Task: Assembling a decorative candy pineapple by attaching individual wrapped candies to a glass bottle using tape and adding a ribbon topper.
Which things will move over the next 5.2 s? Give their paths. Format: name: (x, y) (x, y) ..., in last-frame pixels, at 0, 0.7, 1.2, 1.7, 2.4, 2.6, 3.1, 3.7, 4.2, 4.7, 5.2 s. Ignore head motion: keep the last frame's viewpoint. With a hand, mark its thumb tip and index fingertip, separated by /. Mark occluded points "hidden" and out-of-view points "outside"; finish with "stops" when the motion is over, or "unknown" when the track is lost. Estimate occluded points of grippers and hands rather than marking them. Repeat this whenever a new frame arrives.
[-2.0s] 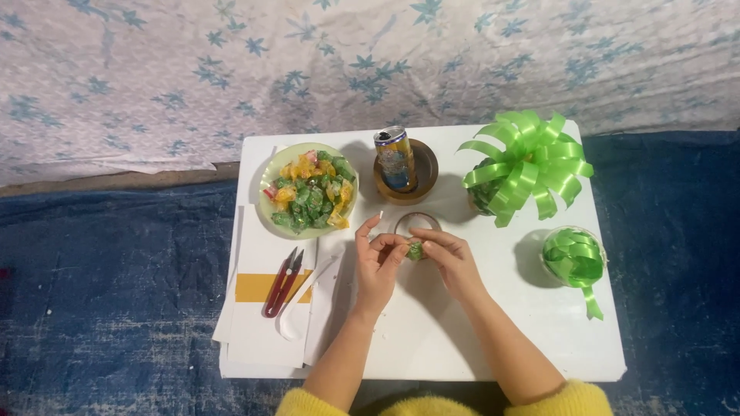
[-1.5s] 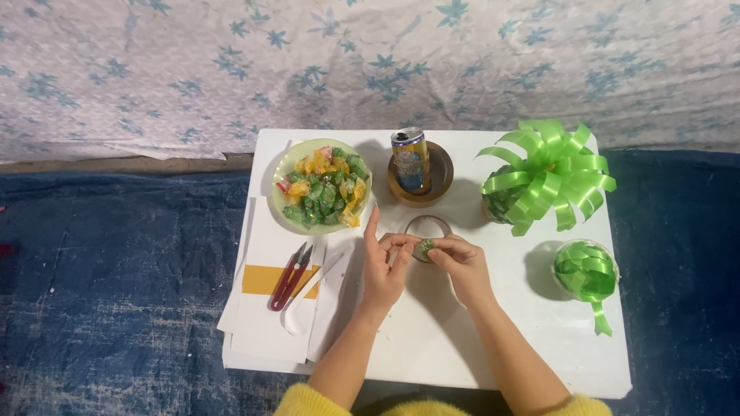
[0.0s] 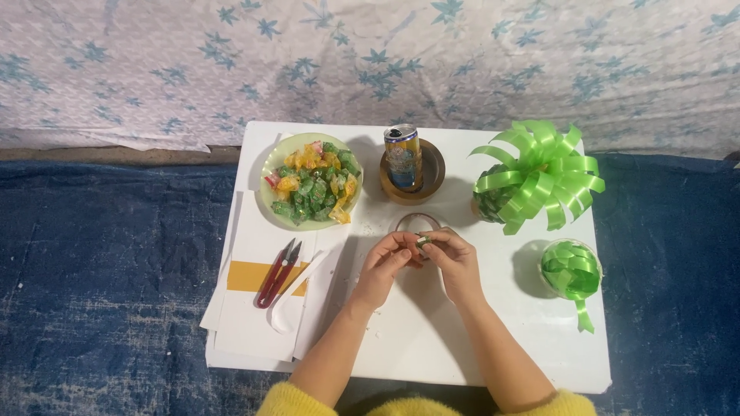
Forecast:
green wrapped candy: (422, 245) (424, 245) (429, 249) (427, 250) (416, 256) (413, 258) (417, 262) (421, 243) (416, 249) stops
left hand: (408, 249)/(417, 240) (412, 251)/(420, 241) (415, 251)/(427, 242) (414, 246)/(426, 242) (413, 247)/(411, 250) (409, 249)/(406, 257) (413, 252)/(411, 261) (403, 248)/(409, 243) (410, 246)/(413, 246) (409, 248)/(410, 250) (405, 252)/(407, 253)
right hand: (422, 246)/(420, 236) (423, 248)/(426, 236) (434, 240)/(434, 241) (431, 239)/(431, 241) (416, 248)/(412, 245) (418, 247)/(409, 248) (422, 253)/(421, 252) (428, 238)/(426, 240) (423, 243)/(419, 247) stops

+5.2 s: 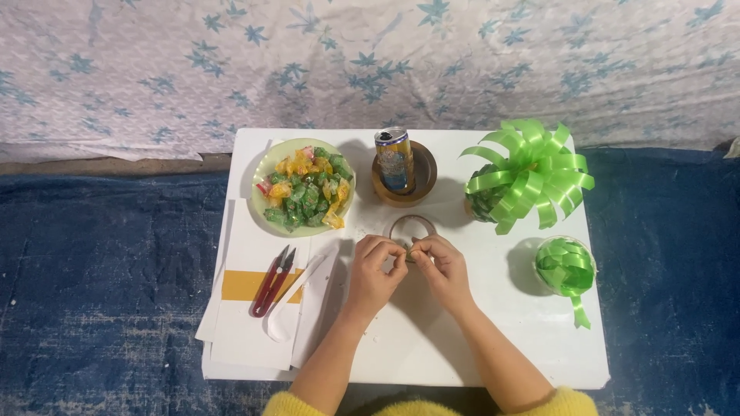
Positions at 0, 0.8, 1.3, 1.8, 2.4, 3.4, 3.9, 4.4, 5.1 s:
green wrapped candy: (408, 251) (425, 244) (398, 247) (407, 252) (376, 232) (385, 245) (398, 255) (406, 257) (409, 258)
candy pineapple with green ribbon top: (490, 194) (490, 194) (490, 194) (490, 194) (490, 194) (463, 219) (418, 226) stops
left hand: (400, 255)/(402, 256) (398, 255)/(408, 252) (396, 246)/(396, 244) (407, 248)/(407, 246) (371, 233)/(373, 229) (381, 243)/(378, 232) (398, 255)/(396, 244) (407, 259)/(405, 248) (411, 261)/(408, 251)
right hand: (415, 248)/(409, 253) (439, 236)/(434, 237) (445, 231)/(437, 250) (419, 249)/(421, 250) (489, 241)/(509, 236) (494, 220)/(464, 199) (421, 274)/(432, 211) (412, 273)/(429, 209) (410, 274)/(429, 209)

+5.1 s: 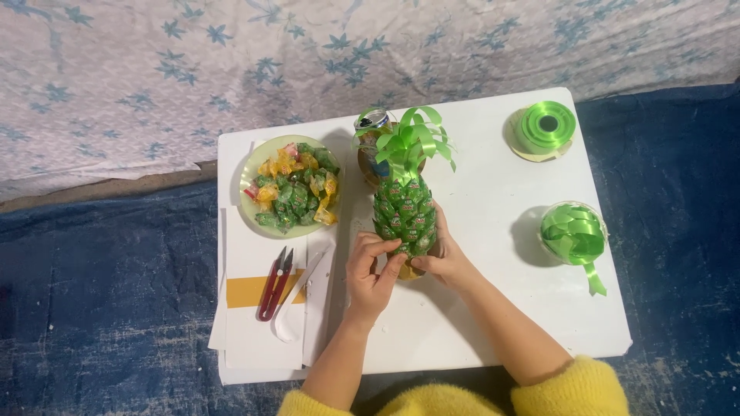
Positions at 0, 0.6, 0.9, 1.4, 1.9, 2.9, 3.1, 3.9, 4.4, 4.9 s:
candy pineapple with green ribbon top: (405, 215) (409, 214) (408, 212) (408, 215) (408, 217) (419, 215) (421, 211) (408, 217) (420, 205) (436, 195)
left hand: (403, 252)/(399, 242) (404, 252)/(403, 240) (400, 251)/(400, 238) (404, 254)/(402, 243) (404, 258)/(401, 244) (407, 261)/(415, 252) (409, 254)/(414, 245) (415, 259)/(422, 249) (414, 269)/(420, 254) (425, 264)/(433, 243)
right hand: (407, 263)/(419, 193) (408, 261)/(422, 190) (410, 260)/(425, 190) (408, 264)/(423, 191) (411, 267)/(423, 192) (425, 265)/(432, 189) (424, 259)/(451, 181) (425, 259)/(427, 188) (432, 247)/(441, 186) (441, 237)/(449, 177)

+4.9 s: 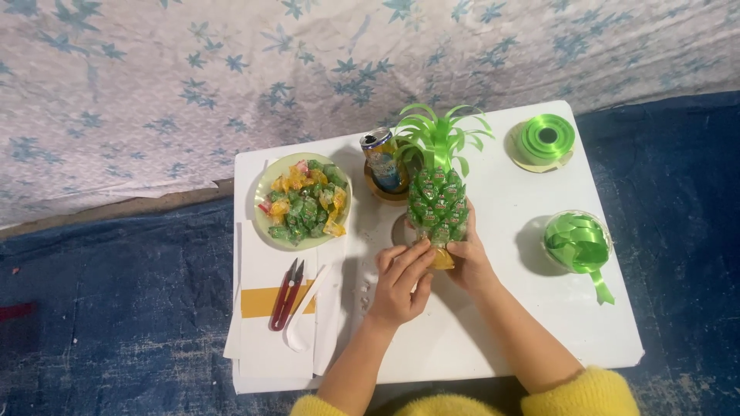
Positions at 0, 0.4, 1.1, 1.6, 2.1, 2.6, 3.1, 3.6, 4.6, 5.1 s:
left hand: (427, 272)/(434, 251) (437, 269)/(427, 248) (426, 261)/(426, 250) (428, 263)/(430, 250) (427, 261)/(438, 251) (420, 256)/(432, 249) (414, 253)/(427, 244) (414, 254)/(427, 248) (419, 261)/(424, 247) (417, 262)/(422, 244)
right hand: (442, 246)/(450, 189) (446, 250)/(455, 193) (438, 246)/(467, 189) (439, 248)/(470, 194) (432, 251)/(469, 192) (432, 249)/(475, 191) (440, 248)/(476, 187) (479, 234)/(471, 188) (505, 226)/(456, 199) (505, 220)/(455, 194)

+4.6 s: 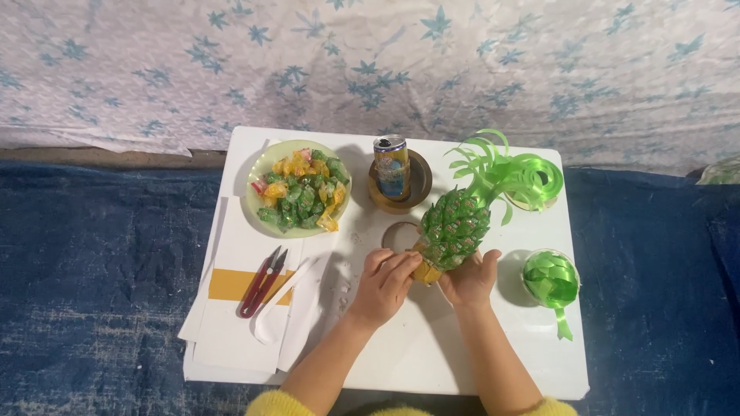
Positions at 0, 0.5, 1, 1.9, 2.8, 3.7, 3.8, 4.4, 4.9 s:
candy pineapple with green ribbon top: (454, 226) (452, 227) (458, 229) (496, 223) (489, 213) stops
left hand: (413, 271)/(422, 258) (412, 271)/(421, 255) (416, 272)/(424, 258) (421, 280)/(428, 274) (306, 209)/(305, 195) (312, 209)/(303, 189) (310, 210)/(305, 200) (296, 207)/(284, 204) (302, 209)/(295, 205)
right hand: (498, 253)/(453, 218) (500, 247)/(453, 214) (501, 250)/(456, 217) (487, 231)/(516, 201) (499, 239)/(536, 216) (470, 308)/(456, 295) (461, 303)/(448, 292) (452, 289)/(436, 282) (447, 288)/(432, 282)

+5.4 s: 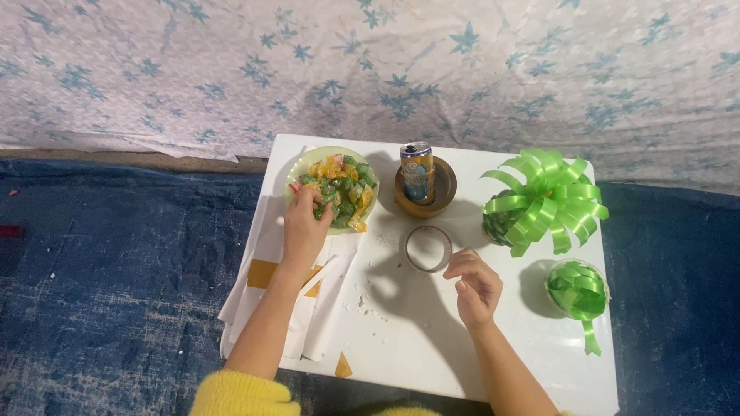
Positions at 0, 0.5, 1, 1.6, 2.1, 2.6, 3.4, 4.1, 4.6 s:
green wrapped candy: hidden hidden hidden hidden (297, 204) (305, 205) (340, 220) (401, 240) (423, 247)
left hand: (328, 207)/(318, 202) (333, 210)/(325, 199) (327, 213)/(326, 211) (326, 213)/(325, 213) (300, 210)/(290, 209) (305, 215)/(295, 202) (330, 223)/(335, 231) (395, 247)/(391, 237) (309, 264)/(309, 249)
right hand: (459, 282)/(446, 277) (409, 239)/(404, 239) (343, 195)/(341, 196) (341, 186)/(344, 191) (349, 178)/(346, 183) (343, 179)/(342, 178) (355, 217)/(347, 213) (426, 240)/(415, 233) (426, 252)/(416, 239)

